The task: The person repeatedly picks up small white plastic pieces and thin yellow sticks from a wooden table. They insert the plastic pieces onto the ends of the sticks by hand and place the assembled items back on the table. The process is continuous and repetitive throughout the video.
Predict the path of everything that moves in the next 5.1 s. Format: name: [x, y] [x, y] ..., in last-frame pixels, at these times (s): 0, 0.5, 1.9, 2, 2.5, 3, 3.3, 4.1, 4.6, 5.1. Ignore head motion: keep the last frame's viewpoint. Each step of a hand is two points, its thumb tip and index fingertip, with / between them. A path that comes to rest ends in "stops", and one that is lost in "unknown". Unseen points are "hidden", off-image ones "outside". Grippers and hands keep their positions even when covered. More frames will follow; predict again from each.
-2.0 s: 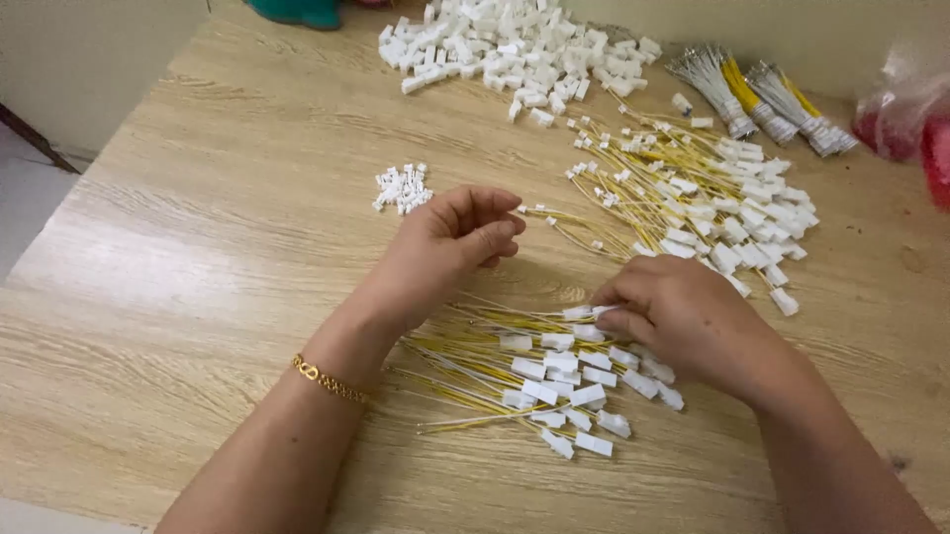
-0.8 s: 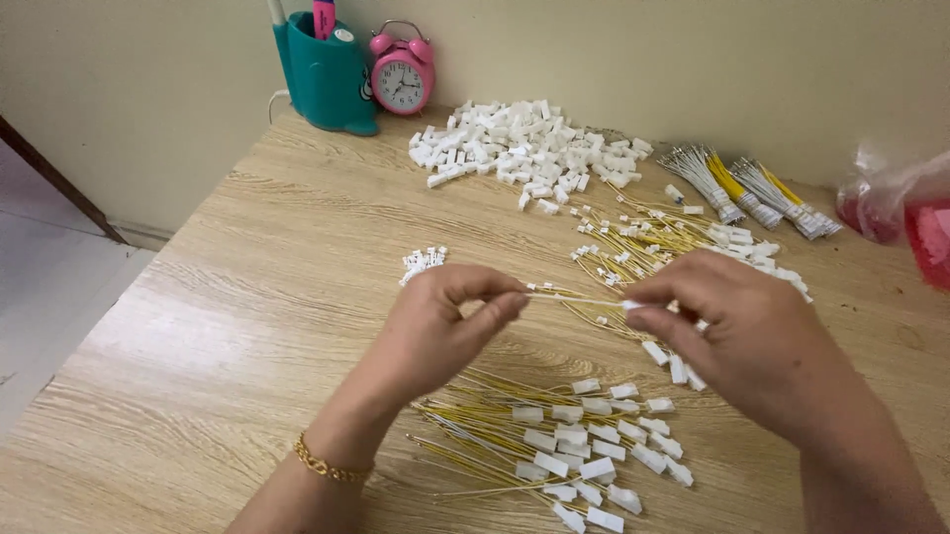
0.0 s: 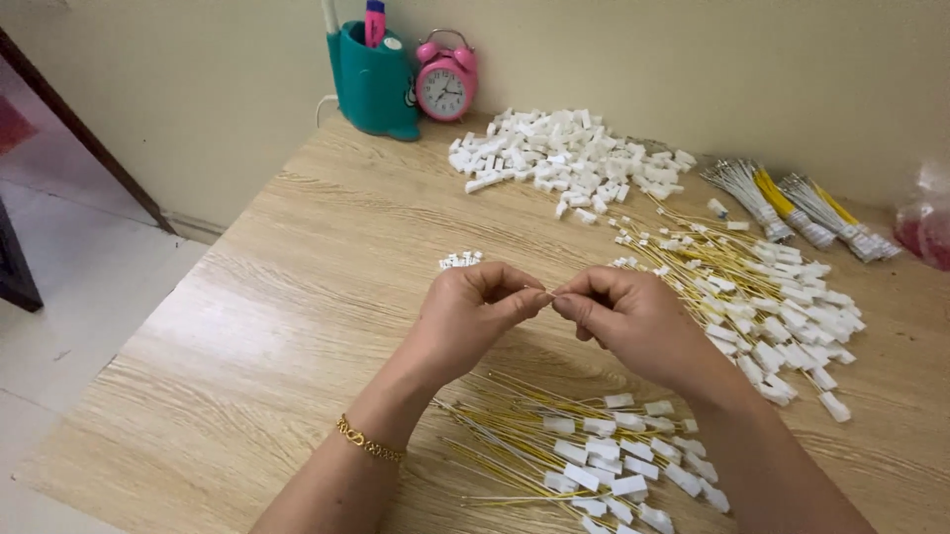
yellow and white wire pair with white plug: [555, 297] [563, 297] [561, 297] [563, 296] [569, 290] [576, 285] [579, 286] [583, 295] [587, 295] [619, 305]
small white connector: hidden hidden hidden hidden [532, 262] [548, 272] [549, 273] [559, 283] stops
left hand: [543, 299]/[546, 293] [539, 288]/[537, 277] [471, 255]/[469, 256] [488, 257]/[483, 255] [524, 263]/[528, 253] [543, 274]/[548, 257] [538, 273]/[551, 263] [550, 277]/[558, 283] stops
right hand: [562, 300]/[558, 313] [565, 293]/[560, 309] [564, 303]/[559, 310] [568, 303]/[561, 312] [576, 291]/[573, 310] [581, 291]/[577, 304] [587, 292]/[579, 292] [593, 297]/[580, 308] [591, 291]/[583, 302] [590, 291]/[588, 302]

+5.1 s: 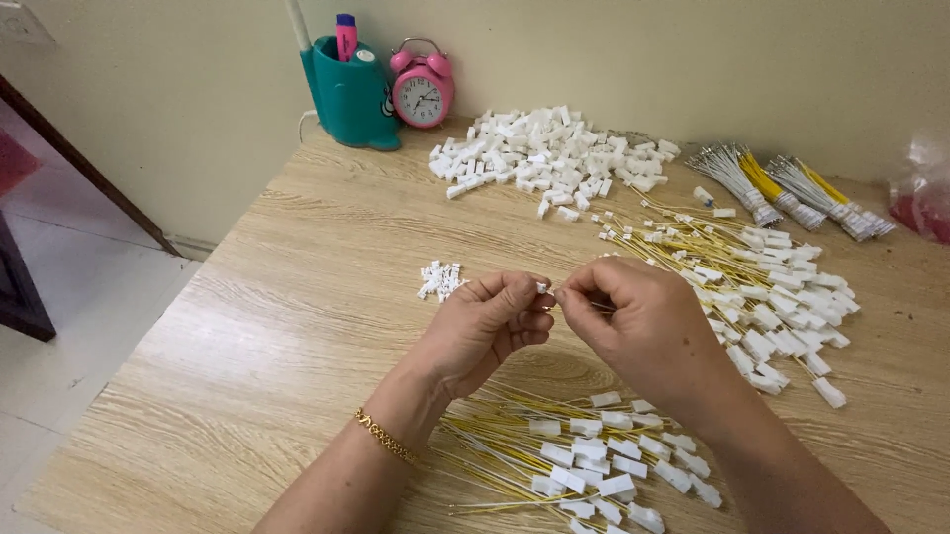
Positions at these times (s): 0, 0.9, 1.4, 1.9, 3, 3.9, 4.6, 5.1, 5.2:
yellow and white wire pair with white plug: [594, 304] [575, 293] [554, 285] [553, 287] [559, 293] [561, 293] [643, 276] hidden hidden
small white connector: [542, 286] [543, 285] [529, 278] [530, 279] [541, 288] [546, 291] [604, 259] hidden hidden
left hand: [528, 278]/[541, 287] [530, 275]/[536, 290] [519, 271]/[530, 290] [518, 272]/[530, 288] [533, 281]/[544, 303] [536, 285]/[544, 303] [513, 265]/[517, 256] [525, 287]/[534, 277] [536, 296]/[545, 286]
right hand: [562, 292]/[562, 304] [564, 295]/[555, 288] [556, 323]/[559, 319] [554, 307]/[556, 303] [557, 296]/[566, 302] [557, 295]/[569, 304] [618, 274]/[620, 260] [590, 397]/[591, 406] [600, 402]/[582, 391]

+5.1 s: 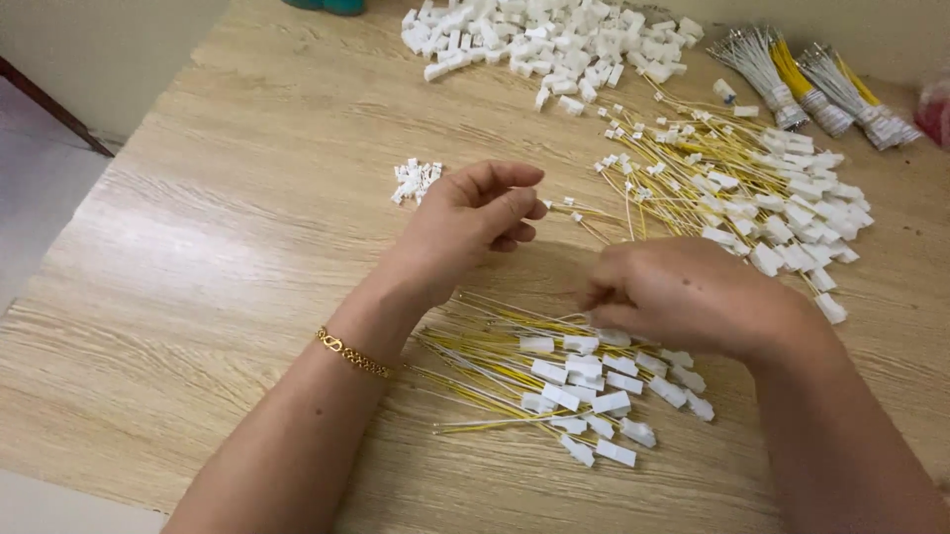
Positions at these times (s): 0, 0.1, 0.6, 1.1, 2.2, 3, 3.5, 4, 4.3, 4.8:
yellow and white wire pair with white plug: [527, 311] [537, 316] [596, 262] [584, 214] [556, 197] [551, 201] [525, 203] stops
left hand: [529, 194]/[538, 183] [541, 206]/[551, 194] [582, 248]/[585, 246] [568, 226]/[580, 228] [520, 199]/[521, 211] [509, 199]/[510, 211] [516, 211]/[513, 211] [409, 145]/[411, 135] [439, 173]/[435, 158] [439, 171]/[440, 168]
right hand: [595, 320]/[594, 330] [604, 326]/[582, 313] [648, 273]/[647, 261] [672, 232]/[664, 213] [694, 241]/[720, 163] [637, 217]/[637, 238] [530, 216]/[520, 217] [541, 204]/[536, 215] [533, 215]/[530, 228] [525, 203]/[528, 229]

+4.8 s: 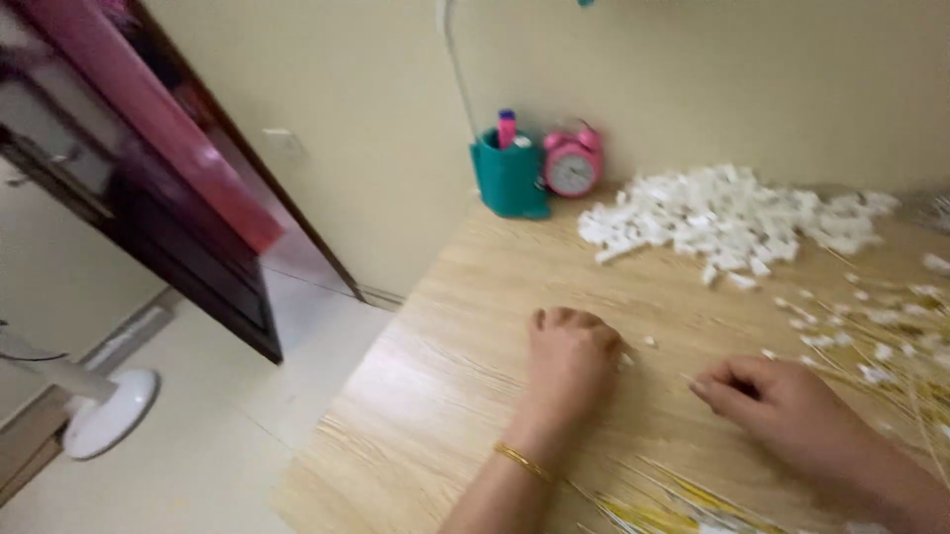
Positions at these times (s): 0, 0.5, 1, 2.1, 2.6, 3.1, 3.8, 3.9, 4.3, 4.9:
yellow and white wire pair with white plug: [701, 387] [725, 389] [740, 388] [741, 385] [742, 382] [748, 383] [788, 397] [788, 397] [785, 401] [762, 399]
small white connector: hidden [677, 359] [707, 374] [695, 364] [698, 367] [707, 371] stops
left hand: [613, 354]/[613, 351] [670, 358]/[665, 351] [692, 374]/[706, 361] [679, 361]/[691, 351] [681, 361]/[693, 351] [684, 366]/[698, 354] [691, 370]/[697, 351] [692, 370]/[698, 352] [698, 377]/[704, 367] [692, 372]/[701, 367]
right hand: [695, 388]/[702, 412] [720, 393]/[720, 406] [735, 387]/[730, 390] [744, 389]/[733, 394] [748, 386]/[740, 397] [750, 390]/[748, 408] [744, 387]/[743, 397] [744, 386]/[744, 398] [740, 391]/[737, 401] [729, 392]/[717, 396]

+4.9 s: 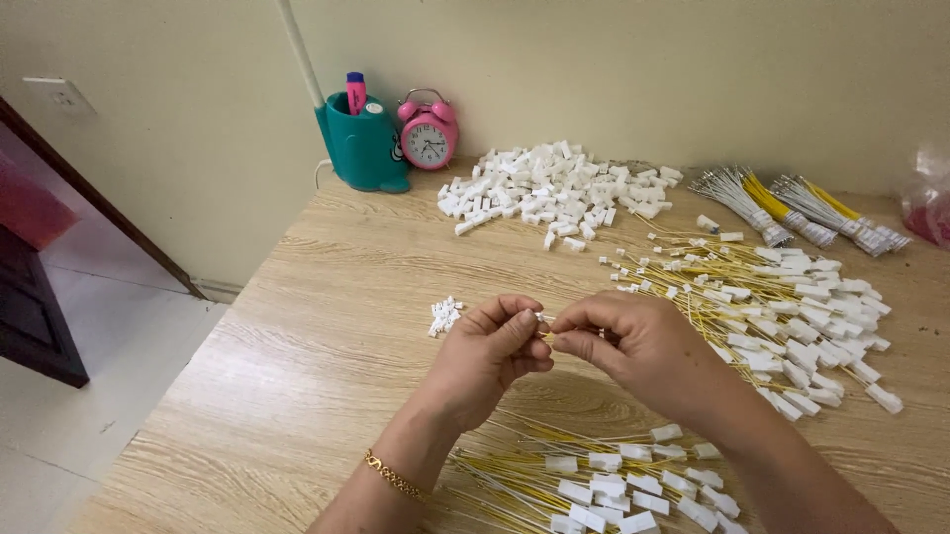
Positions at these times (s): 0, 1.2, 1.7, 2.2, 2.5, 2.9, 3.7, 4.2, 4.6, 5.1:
yellow and white wire pair with white plug: [579, 329] [561, 313] [562, 315] [560, 319] [593, 313] [635, 351] [635, 351] [635, 351] hidden hidden
small white connector: [539, 316] [539, 313] [540, 315] [544, 319] [555, 311] [580, 326] [580, 326] [580, 326] hidden hidden
yellow and white wire pair with white plug: hidden hidden hidden hidden hidden [599, 429] [601, 421] [620, 364] [570, 314] [574, 338]
left hand: [530, 315]/[538, 309] [531, 314]/[528, 298] [531, 316]/[530, 299] [536, 320]/[532, 300] [537, 316]/[530, 286] [527, 314]/[525, 284] [572, 401]/[582, 388] [564, 396]/[573, 385] [526, 295]/[512, 279] [550, 339]/[553, 337]
right hand: [557, 328]/[548, 333] [568, 319]/[568, 319] [567, 319]/[572, 323] [564, 326]/[569, 333] [586, 324]/[589, 317] [595, 352]/[612, 347] [657, 426]/[659, 415] [691, 359]/[694, 351] [635, 344]/[636, 331] [614, 357]/[609, 349]

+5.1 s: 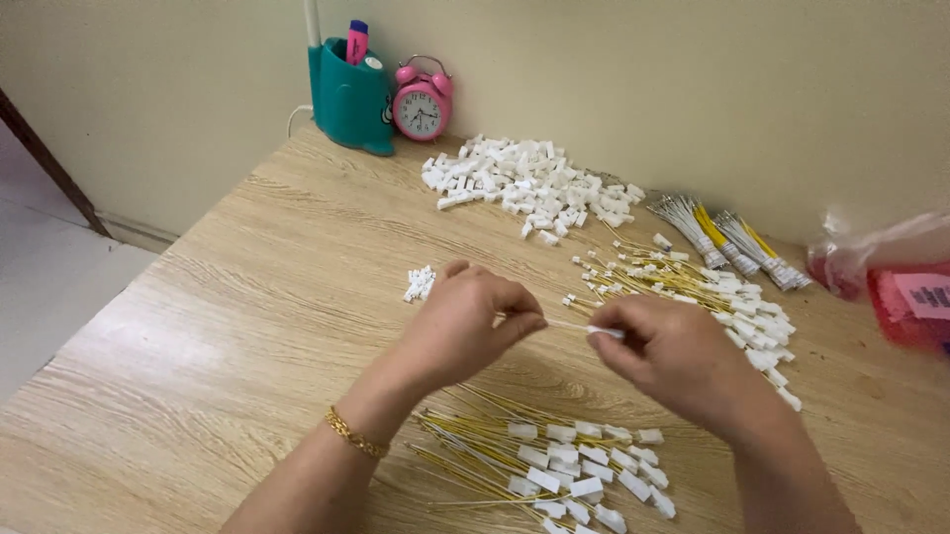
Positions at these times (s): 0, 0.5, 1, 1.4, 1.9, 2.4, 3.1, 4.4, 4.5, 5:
yellow and white wire pair with white plug: [564, 325] [535, 324] [542, 293] [553, 298] [577, 280] [572, 294] [576, 294] [575, 284] stops
small white connector: hidden hidden hidden hidden [528, 263] [544, 284] [547, 288] [547, 286] [543, 283] [549, 288]
left hand: [542, 323]/[543, 322] [528, 333]/[528, 332] [458, 264]/[459, 254] [472, 278]/[470, 277] [523, 264]/[523, 265] [535, 286]/[550, 275] [539, 290]/[550, 278] [538, 283]/[535, 261] [534, 282]/[531, 260] [540, 288]/[538, 266]
right hand: [599, 346]/[592, 339] [542, 333]/[529, 325] [544, 305]/[535, 305] [559, 299]/[551, 295] [583, 283]/[575, 302] [579, 294]/[574, 317] [583, 296]/[595, 326] [595, 299]/[577, 307] [593, 308]/[583, 317] [581, 295]/[586, 310]

